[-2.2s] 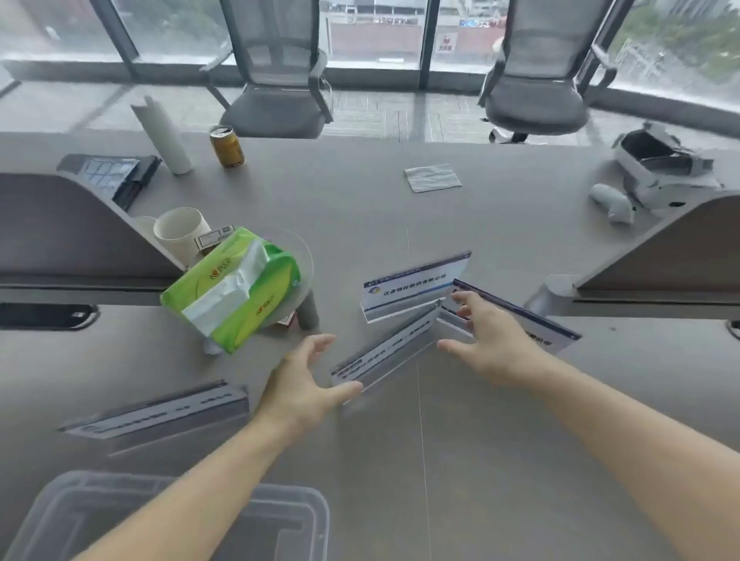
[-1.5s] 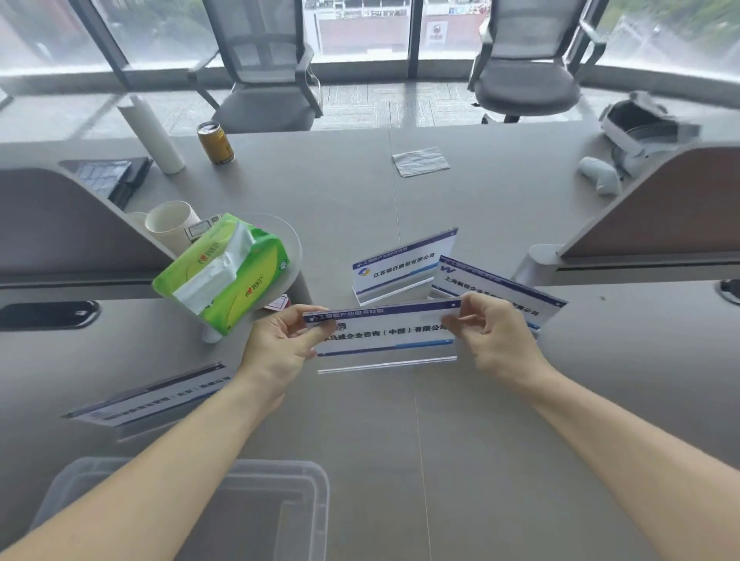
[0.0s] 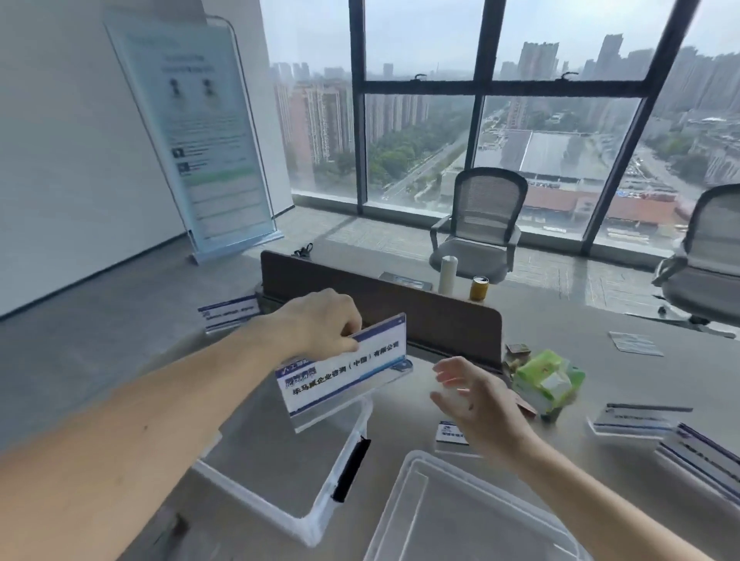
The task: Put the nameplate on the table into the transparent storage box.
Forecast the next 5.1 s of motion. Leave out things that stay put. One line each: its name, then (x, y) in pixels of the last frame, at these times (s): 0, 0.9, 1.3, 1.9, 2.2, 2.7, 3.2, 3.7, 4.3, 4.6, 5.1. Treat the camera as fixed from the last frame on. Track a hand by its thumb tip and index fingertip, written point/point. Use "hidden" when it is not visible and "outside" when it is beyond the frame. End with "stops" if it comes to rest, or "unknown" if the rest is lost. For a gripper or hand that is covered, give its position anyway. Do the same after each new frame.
acrylic nameplate with blue lettered logo: (346, 372) (241, 409) (248, 420) (252, 426) (238, 425) (240, 416) (238, 414) (221, 430) stops
left hand: (360, 345)/(347, 350) (240, 388)/(229, 391) (243, 401)/(236, 404) (248, 407)/(243, 409) (229, 408)/(229, 408) (215, 406)/(227, 404) (238, 395)/(234, 393) (302, 319)/(311, 299) (524, 351)/(535, 317) (667, 402)/(673, 357) outside/(734, 389)
right hand: (432, 396)/(433, 376) (298, 439)/(299, 427) (309, 452)/(314, 455) (304, 444)/(313, 460) (304, 445)/(313, 461) (303, 446)/(312, 461) (298, 447)/(312, 455) (350, 359)/(368, 338) (638, 431)/(665, 403) outside outside

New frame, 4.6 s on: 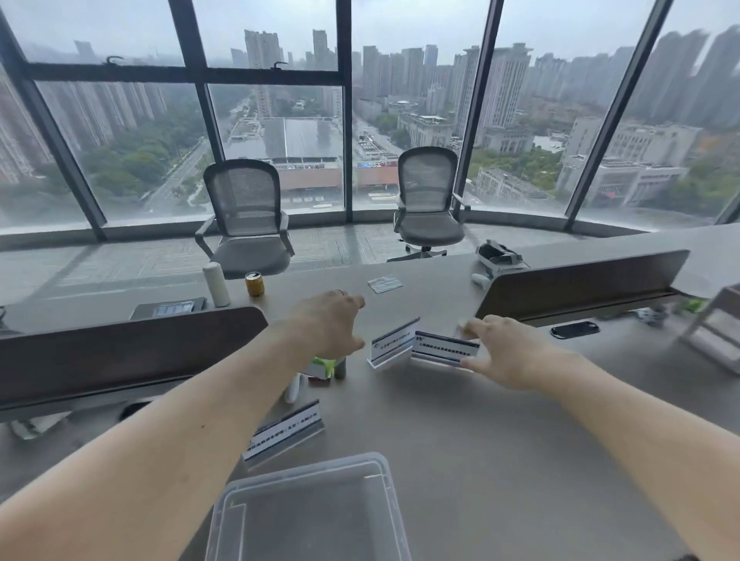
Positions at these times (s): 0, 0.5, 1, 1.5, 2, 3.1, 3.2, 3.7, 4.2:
acrylic nameplate with purple W logo: (444, 349) (444, 349) (444, 349) (445, 350) (448, 349) (442, 305) (440, 313) (280, 394) outside
left hand: (364, 336)/(363, 298) (423, 321)/(415, 299) (441, 331)/(425, 316) (424, 342)/(411, 337) (426, 341)/(424, 343) (440, 294)/(433, 286) (431, 302)/(422, 301) (273, 369)/(266, 373) outside
right hand: (458, 357)/(463, 329) (514, 342)/(517, 323) (506, 343)/(502, 330) (471, 351)/(474, 347) (470, 345)/(474, 352) (469, 293)/(480, 303) (461, 300)/(473, 310) (349, 377)/(342, 364) (62, 559)/(54, 545)

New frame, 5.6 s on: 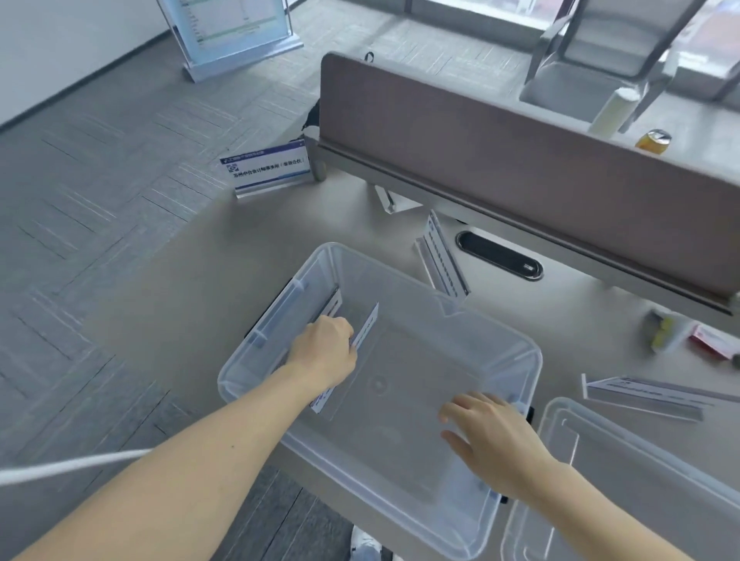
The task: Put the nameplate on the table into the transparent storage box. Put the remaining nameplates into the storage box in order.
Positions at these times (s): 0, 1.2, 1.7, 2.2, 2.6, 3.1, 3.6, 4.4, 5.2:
acrylic nameplate with purple W logo: (349, 356) (337, 346) (330, 356) outside stops
left hand: (346, 344)/(335, 352) (325, 339)/(322, 345) (351, 323)/(327, 316) (708, 196)/(676, 120) unknown
right hand: (450, 444)/(453, 437) (442, 431)/(445, 431) (439, 433)/(440, 414) outside unknown

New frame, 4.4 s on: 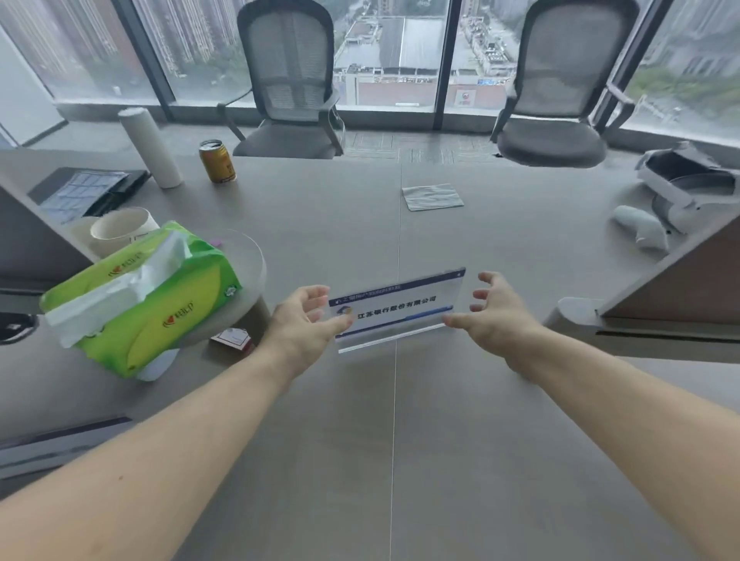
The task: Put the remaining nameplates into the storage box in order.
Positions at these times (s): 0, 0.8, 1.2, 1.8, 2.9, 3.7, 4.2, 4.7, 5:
acrylic nameplate with multicolored diamond logo: (397, 310) (430, 244) hidden hidden outside outside outside outside outside
left hand: (354, 317)/(333, 292) (340, 205)/(346, 205) unknown
right hand: (441, 320)/(479, 275) (530, 205)/(540, 226) unknown

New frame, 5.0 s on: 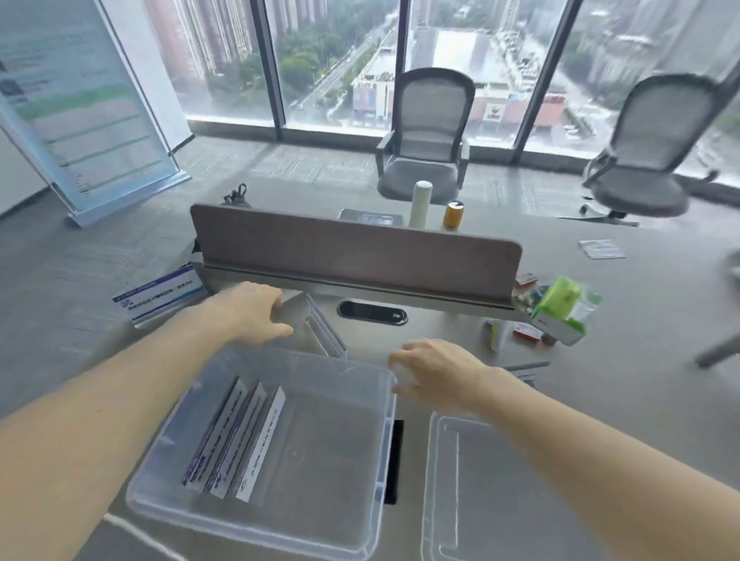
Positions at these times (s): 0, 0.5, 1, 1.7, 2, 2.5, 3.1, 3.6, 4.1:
acrylic nameplate with small dark logo: (523, 374) (523, 374) (523, 374) (500, 377) (515, 340) (500, 247) (279, 330) (275, 400) (302, 446)
left hand: (293, 328)/(280, 303) (501, 314)/(487, 285) (504, 368)/(492, 343) (473, 374)/(471, 371) (486, 335)/(482, 330) (453, 235)/(445, 219) (283, 319)/(292, 294) (281, 371)/(270, 375) (302, 424)/(296, 430)
right hand: (393, 385)/(391, 364) (646, 361)/(637, 339) (593, 369)/(582, 348) (538, 376)/(540, 373) (554, 342)/(557, 346) (569, 230)/(584, 243) (330, 308)/(352, 326) (343, 427)/(339, 385) (341, 495)/(362, 477)

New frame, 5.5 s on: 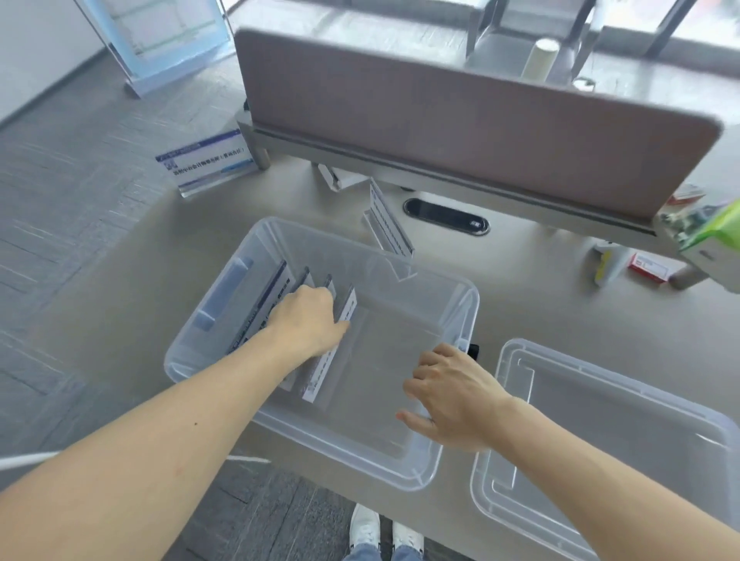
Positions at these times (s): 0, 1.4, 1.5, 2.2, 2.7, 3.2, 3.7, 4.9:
acrylic nameplate with long fund company name: (388, 222) (388, 222) (392, 231) (381, 232) (388, 158) (415, 189) (380, 315) (354, 355)
left hand: (346, 318)/(321, 320) (361, 200)/(384, 177) (361, 209)/(381, 188) (347, 211)/(349, 204) (341, 117)/(335, 100) (401, 146)/(396, 148) (398, 290)/(384, 290) (346, 343)/(343, 348)
right hand: (396, 410)/(431, 401) (390, 237)/(415, 224) (388, 246)/(408, 231) (421, 231)/(424, 238) (434, 147)/(452, 169) (473, 171)/(493, 189) (439, 391)/(436, 363) (419, 401)/(443, 415)

